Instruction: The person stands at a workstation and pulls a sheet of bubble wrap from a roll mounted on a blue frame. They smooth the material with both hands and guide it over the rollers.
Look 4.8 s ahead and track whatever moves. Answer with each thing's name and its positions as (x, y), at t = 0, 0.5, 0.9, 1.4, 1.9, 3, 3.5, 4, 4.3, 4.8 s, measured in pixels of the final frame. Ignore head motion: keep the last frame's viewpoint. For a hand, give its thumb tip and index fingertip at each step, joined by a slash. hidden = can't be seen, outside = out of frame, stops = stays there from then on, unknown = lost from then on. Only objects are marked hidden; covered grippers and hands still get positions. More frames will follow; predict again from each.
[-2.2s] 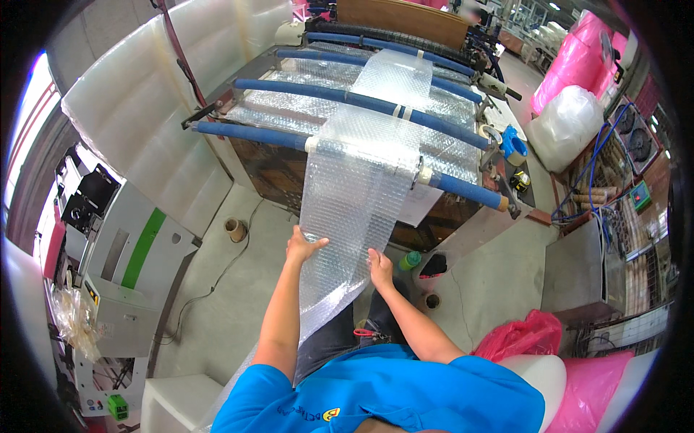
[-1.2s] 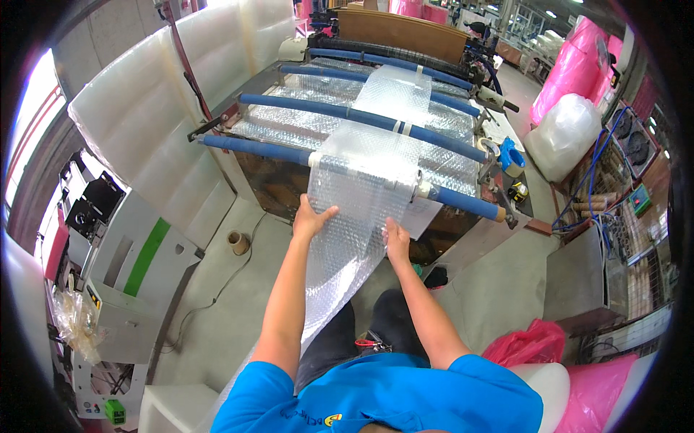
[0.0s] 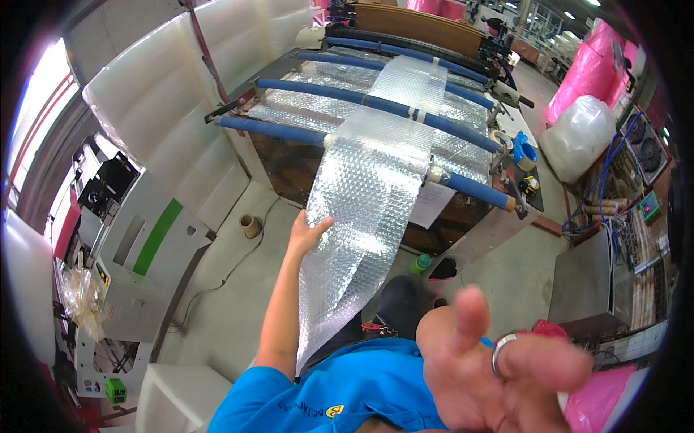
left hand: (330, 222)/(315, 215) (329, 222)/(313, 217) (334, 223)/(315, 216) (330, 235)/(315, 232) (333, 172)/(320, 176) (324, 227)/(317, 227) (324, 225)/(317, 225) (324, 225)/(318, 226) (324, 229)/(317, 229) (338, 179)/(323, 182)

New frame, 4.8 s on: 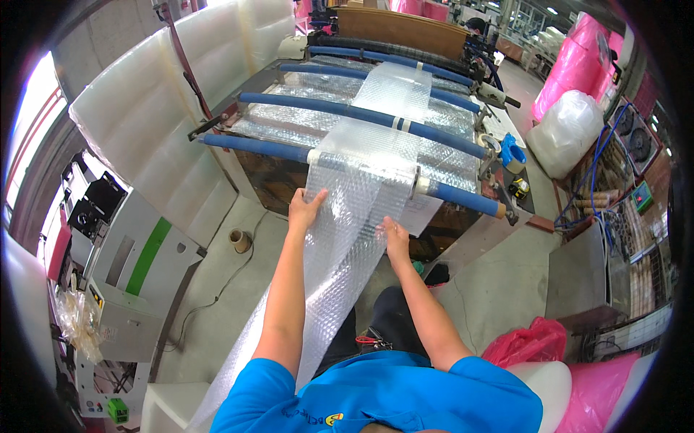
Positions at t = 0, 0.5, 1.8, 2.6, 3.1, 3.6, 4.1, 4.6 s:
clear bubble wrap sheet: (347, 229) (342, 234) (345, 231) (345, 230) (345, 229) (333, 239) (345, 230) (345, 230)
left hand: (325, 193)/(311, 196) (312, 237)/(293, 234) (326, 244)/(301, 234) (329, 227)/(308, 222) (332, 211)/(307, 204) (282, 230)/(282, 236) (307, 239)/(295, 242) (327, 243)/(300, 239)
right hand: (387, 219)/(379, 226) (362, 270)/(360, 277) (368, 263)/(366, 269) (373, 249)/(370, 257) (382, 223)/(380, 228) (368, 271)/(365, 280) (371, 262)/(372, 271) (372, 260)/(373, 270)

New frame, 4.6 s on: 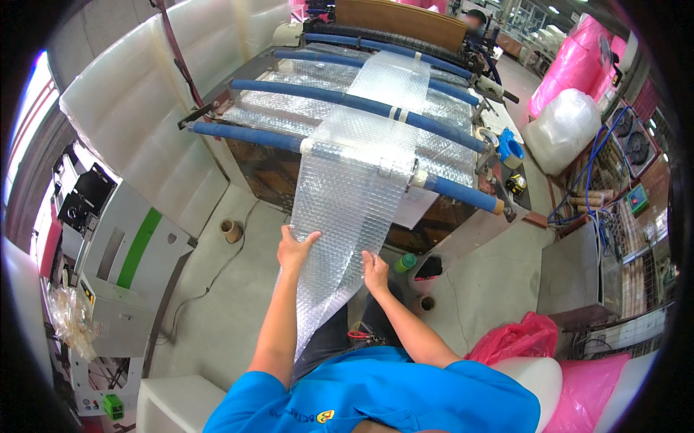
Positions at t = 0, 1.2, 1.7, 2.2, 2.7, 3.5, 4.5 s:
left hand: (319, 234)/(292, 230) (331, 179)/(302, 179) (305, 249)/(280, 241) (295, 247)/(285, 250) (302, 243)/(290, 242) (302, 244)/(292, 245) (314, 231)/(291, 223)
right hand: (365, 253)/(366, 262) (385, 200)/(381, 211) (357, 262)/(354, 271) (362, 262)/(361, 274) (364, 256)/(361, 260) (363, 257)/(360, 261) (358, 247)/(359, 253)

